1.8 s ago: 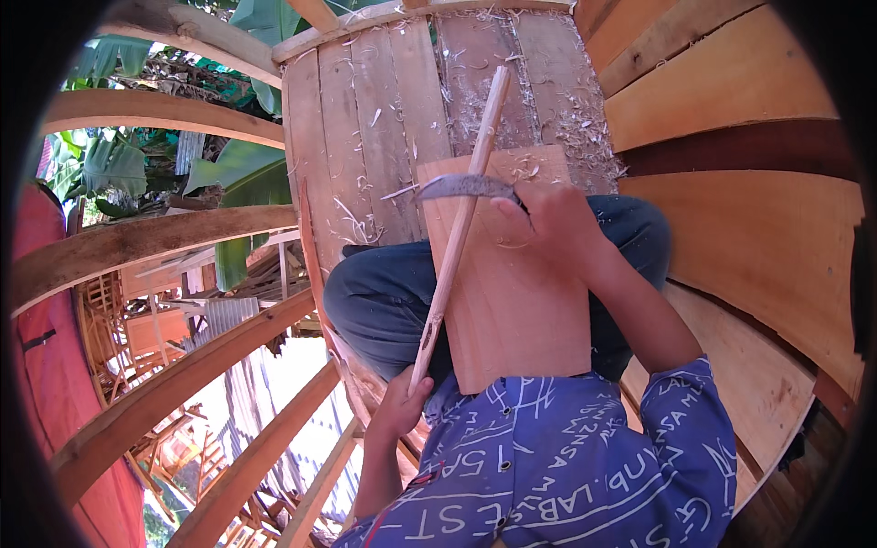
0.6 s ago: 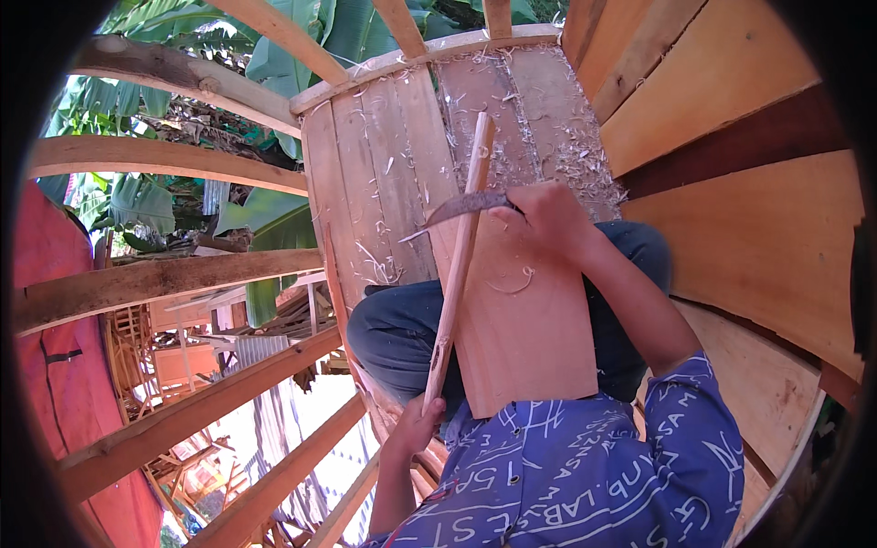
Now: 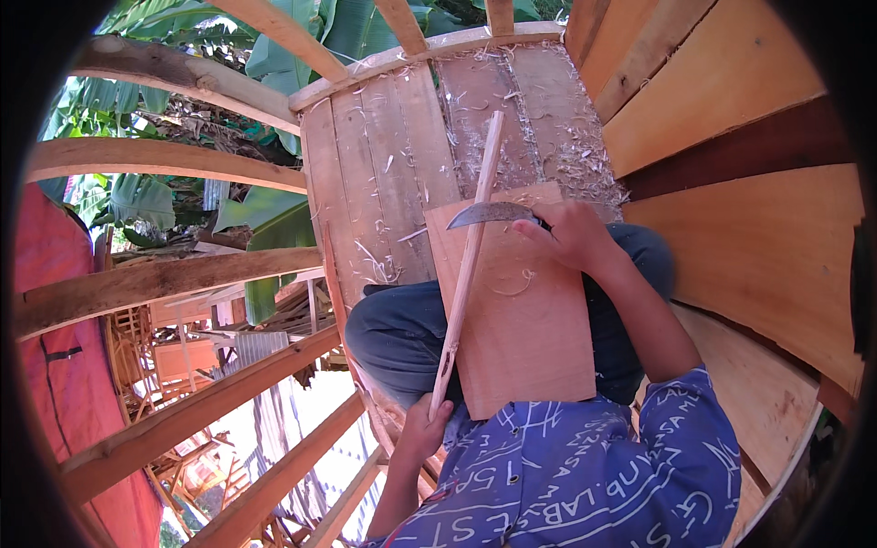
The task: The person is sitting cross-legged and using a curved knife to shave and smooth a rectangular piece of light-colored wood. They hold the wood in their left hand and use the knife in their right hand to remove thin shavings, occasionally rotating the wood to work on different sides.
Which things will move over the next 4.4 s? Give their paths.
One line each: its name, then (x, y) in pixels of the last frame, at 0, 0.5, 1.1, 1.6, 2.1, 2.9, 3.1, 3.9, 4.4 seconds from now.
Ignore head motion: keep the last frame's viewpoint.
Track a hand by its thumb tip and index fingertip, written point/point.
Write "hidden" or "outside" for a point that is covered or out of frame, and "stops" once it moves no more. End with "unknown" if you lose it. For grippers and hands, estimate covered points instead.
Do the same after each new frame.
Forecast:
long light wooden slat with holes: (469, 260) (476, 264) (475, 260) (474, 261) (475, 259) (480, 268) (486, 263) (483, 266) (474, 258)
curved knife: (504, 212) (499, 214) (508, 171) (498, 179) (548, 158) (512, 233) (484, 279) (479, 291) (525, 164)
left hand: (451, 401)/(444, 407) (460, 397)/(446, 403) (461, 394)/(448, 398) (460, 394)/(448, 400) (458, 396)/(449, 402) (442, 388)/(451, 408) stops
right hand: (520, 217)/(545, 220) (513, 217)/(544, 217) (520, 182)/(542, 184) (520, 163)/(538, 172) (555, 183)/(564, 210) (517, 254)/(543, 255) (499, 288)/(530, 281) (498, 285)/(529, 281) (526, 195)/(555, 211)

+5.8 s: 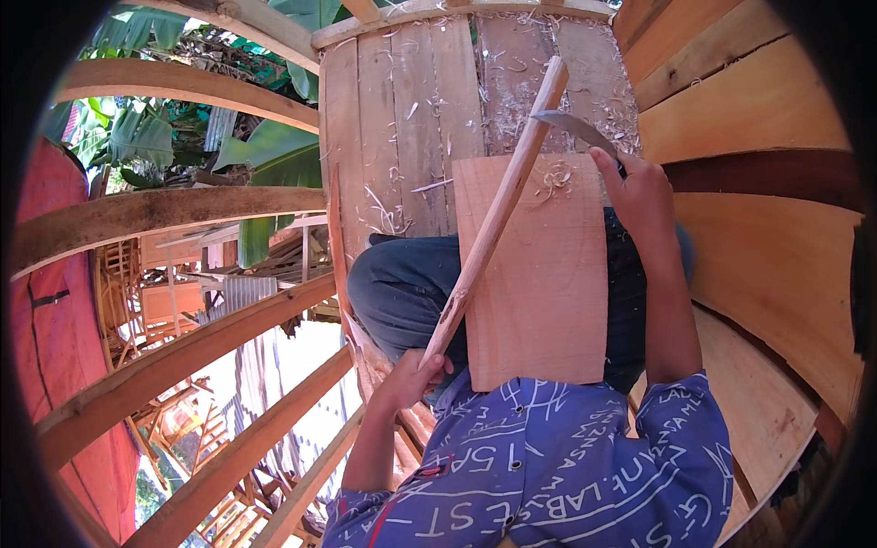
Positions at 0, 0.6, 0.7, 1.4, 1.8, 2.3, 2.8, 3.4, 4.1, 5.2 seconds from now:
curved knife: (586, 133) (571, 127) (590, 127) (536, 159) (498, 267) (600, 117) (508, 234) (510, 250) (563, 173) (524, 173)
right hand: (594, 151)/(614, 173) (579, 147)/(598, 163) (585, 147)/(601, 167) (548, 176)/(576, 186) (512, 282)/(542, 278) (600, 139)/(620, 161) (515, 251)/(551, 250) (529, 245)/(564, 241) (569, 191)/(598, 208) (539, 179)/(569, 187)

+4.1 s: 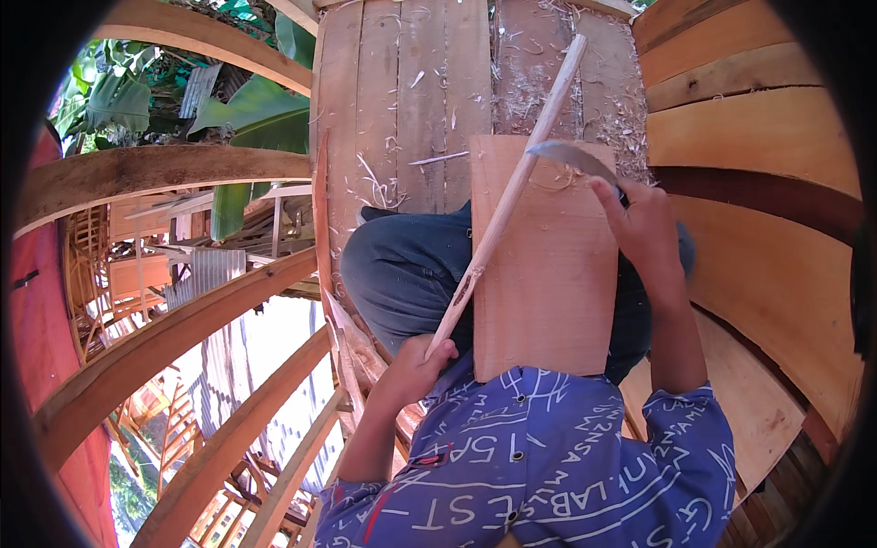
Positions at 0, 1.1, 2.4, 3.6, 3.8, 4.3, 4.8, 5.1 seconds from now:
long light wooden slat with holes: (507, 201) (504, 200) (519, 203) (581, 196) (603, 183) (573, 166) (606, 160) (601, 176)
curved knife: (586, 163) (549, 156) (621, 191) (708, 213) (602, 252) (596, 255) (572, 308) (575, 310)
left hand: (451, 338)/(450, 357) (447, 333)/(450, 355) (463, 346)/(442, 344) (500, 348)/(458, 334) (517, 345)/(470, 330) (505, 345)/(470, 331) (543, 353)/(534, 315) (544, 371)/(549, 325)
right hand: (593, 182)/(615, 202) (569, 166)/(590, 177) (622, 208)/(626, 221) (705, 229)/(697, 255) (613, 266)/(636, 278) (604, 276)/(621, 284) (570, 329)/(602, 317) (572, 333)/(604, 320)

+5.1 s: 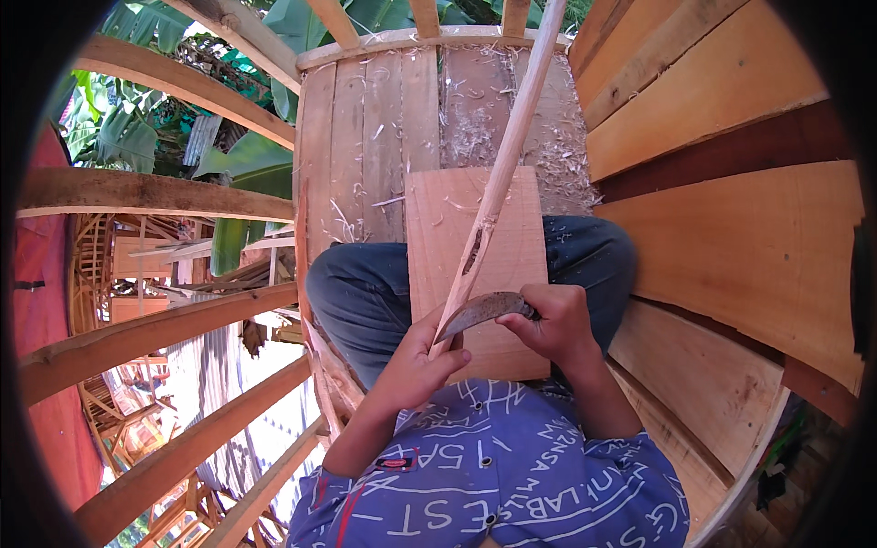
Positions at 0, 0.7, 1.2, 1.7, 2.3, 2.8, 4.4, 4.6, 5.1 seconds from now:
long light wooden slat with holes: (499, 184) (493, 209) (520, 237) (520, 233) (406, 186) (361, 239) (470, 224) (490, 240) (504, 251)
curved knife: (496, 304) (498, 303) (581, 240) (542, 246) (543, 232) (591, 216) (509, 276) (496, 293) (524, 289)
left hand: (467, 357)/(473, 319) (483, 350)/(480, 340) (499, 372)/(504, 350) (502, 362)/(503, 347) (487, 291)/(490, 264) (509, 286)/(500, 246) (454, 334)/(446, 310) (468, 343)/(462, 312) (475, 360)/(469, 327)
right hand: (492, 323)/(530, 313) (500, 323)/(543, 313) (578, 252)/(597, 274) (533, 259)/(565, 271) (540, 257)/(545, 281) (560, 277)/(570, 275) (516, 291)/(533, 304) (499, 305)/(531, 306) (516, 302)/(566, 285)

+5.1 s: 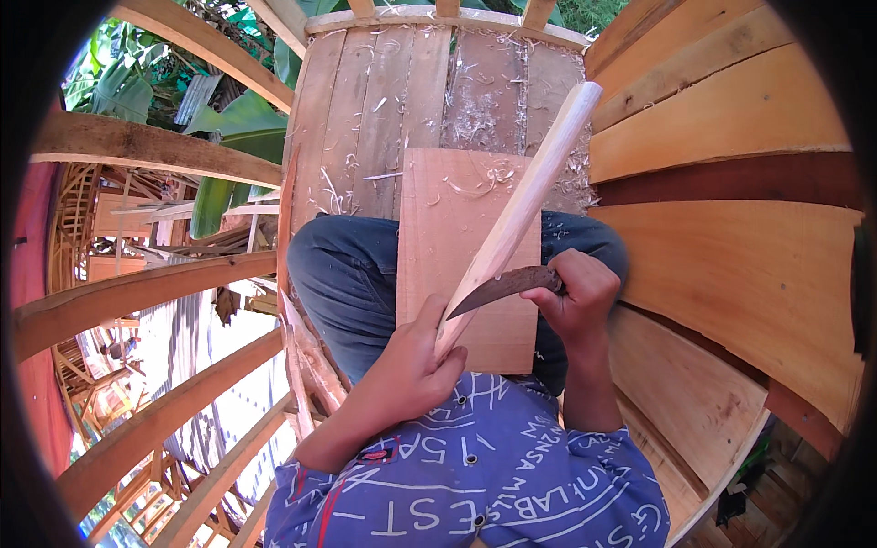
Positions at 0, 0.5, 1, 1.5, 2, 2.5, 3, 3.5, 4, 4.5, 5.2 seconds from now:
long light wooden slat with holes: (502, 240) (501, 290) (458, 234) (508, 288) (454, 243) (476, 252) (487, 257) (452, 247) (459, 247) (473, 264) (441, 241)
curved knife: (518, 281) (692, 187) (479, 278) (628, 183) (472, 284) (499, 282) (517, 271) (482, 275) (478, 280) (522, 238) (467, 274)
left hand: (461, 350)/(457, 315) (456, 382)/(455, 352) (447, 324)/(422, 295) (469, 368)/(451, 335) (441, 328)/(429, 300) (455, 344)/(445, 312) (463, 359)/(457, 327) (439, 338)/(428, 309) (447, 340)/(434, 301) (461, 347)/(445, 316) (438, 327)/(405, 290)
right hand: (509, 294)/(560, 282) (664, 209)/(648, 242) (477, 294)/(517, 295) (602, 212)/(606, 245) (474, 300)/(510, 297) (492, 295)/(548, 282) (528, 266)/(571, 266) (487, 288)/(526, 288) (480, 298)/(525, 291) (523, 248)/(565, 258) (475, 289)/(511, 292)

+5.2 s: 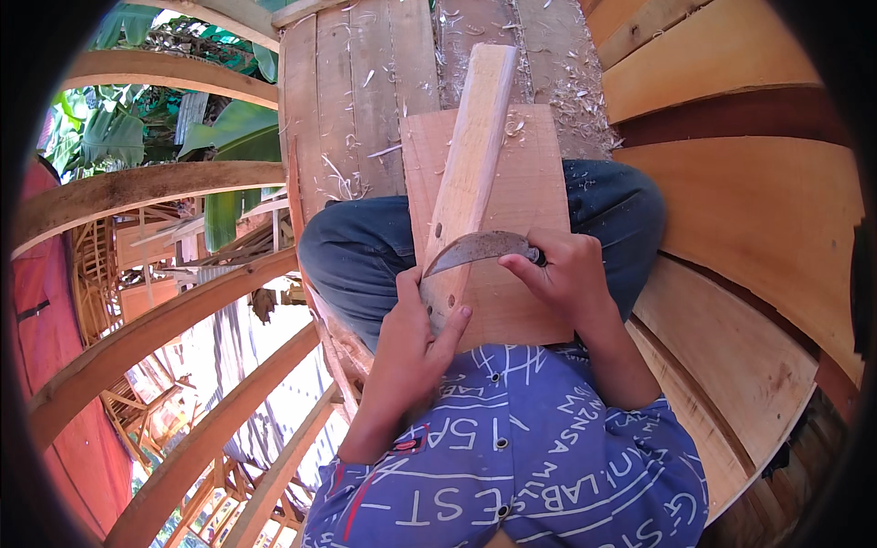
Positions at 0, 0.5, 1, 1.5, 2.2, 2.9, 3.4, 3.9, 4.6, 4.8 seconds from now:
long light wooden slat with holes: (456, 212) (470, 210) (462, 208) (479, 212) (464, 200) (474, 201) (515, 233) (479, 214) (462, 211) (476, 211)
curved knife: (491, 244) (521, 212) (491, 256) (541, 178) (508, 229) (509, 244) (616, 127) (508, 237) (512, 246) (516, 227)
left hand: (466, 307)/(426, 271) (477, 320)/(433, 280) (469, 305)/(425, 266) (485, 318)/(441, 277) (476, 307)/(423, 266) (480, 302)/(429, 261) (497, 331)/(456, 288) (479, 307)/(432, 268) (468, 302)/(441, 268) (477, 309)/(447, 272)
right hand: (502, 260)/(542, 257) (536, 206)/(575, 216) (498, 270)/(538, 261) (553, 185)/(583, 199) (505, 247)/(553, 240) (520, 256)/(558, 250) (610, 163)/(627, 189) (516, 251)/(555, 253) (520, 255)/(556, 251) (516, 242)/(560, 238)

